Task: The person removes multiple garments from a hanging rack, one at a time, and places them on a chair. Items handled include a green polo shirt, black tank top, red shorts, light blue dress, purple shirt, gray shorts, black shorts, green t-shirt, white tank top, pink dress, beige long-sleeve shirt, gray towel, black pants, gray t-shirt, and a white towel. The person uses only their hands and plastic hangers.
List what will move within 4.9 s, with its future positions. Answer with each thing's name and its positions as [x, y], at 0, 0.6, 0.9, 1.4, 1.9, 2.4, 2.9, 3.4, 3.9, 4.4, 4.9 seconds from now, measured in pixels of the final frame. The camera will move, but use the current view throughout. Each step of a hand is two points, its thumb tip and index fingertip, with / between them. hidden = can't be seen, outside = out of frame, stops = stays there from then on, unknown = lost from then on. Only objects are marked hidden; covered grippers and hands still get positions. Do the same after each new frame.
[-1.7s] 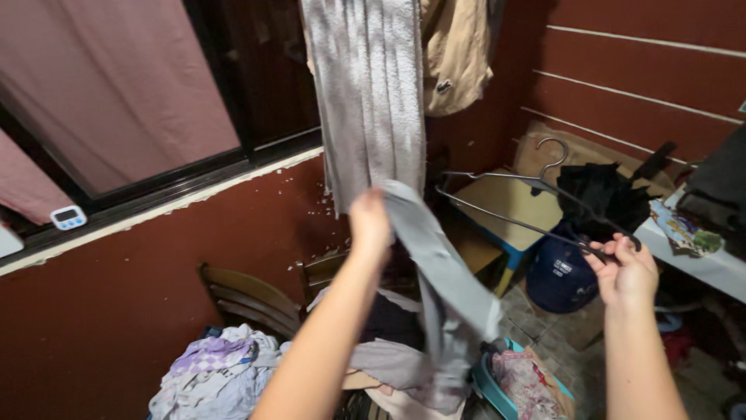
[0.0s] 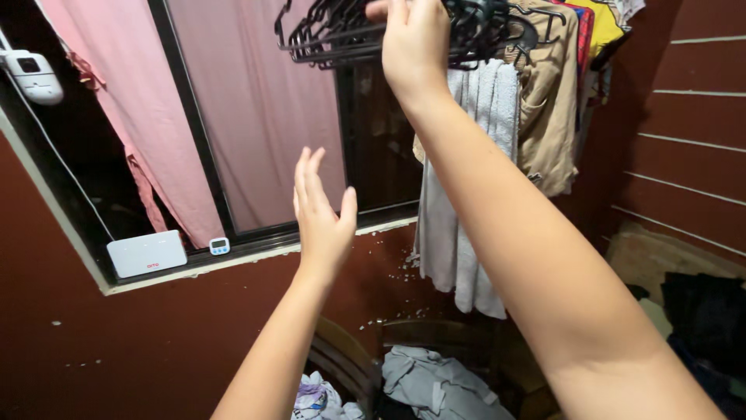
gray fleece towel: [469, 192] [469, 192] [489, 167] [497, 163] [494, 257] [479, 349] [417, 396] [420, 401] [455, 406] [458, 416] [489, 344]
black plastic hanger: hidden [480, 51] [494, 45] [503, 36] [464, 120] [417, 219] [387, 258] [387, 276] [414, 278] [430, 281] hidden
left hand: [349, 190]/[317, 149] [431, 208]/[416, 169] [458, 220]/[450, 185] [443, 232]/[437, 199] [450, 244]/[433, 216] [446, 263]/[416, 255] [417, 310]/[397, 294] [369, 298]/[365, 308] [450, 346]/[433, 331] [476, 346]/[469, 335] [443, 265]/[442, 250]

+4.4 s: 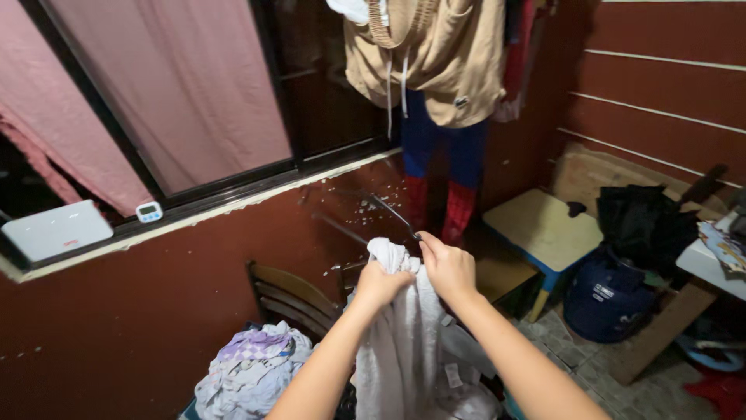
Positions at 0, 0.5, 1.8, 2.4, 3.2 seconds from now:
gray fleece towel: [396, 338] [411, 274] [437, 328] [407, 310] [407, 310]
black plastic hanger: [364, 219] hidden hidden [373, 181] outside
left hand: [412, 275]/[406, 266] [367, 202]/[367, 186] [379, 251]/[373, 257] [321, 174]/[288, 147] [312, 140]/[290, 96]
right hand: [422, 246]/[421, 236] [530, 291]/[527, 291] [599, 295]/[597, 290] [441, 187]/[431, 175] outside

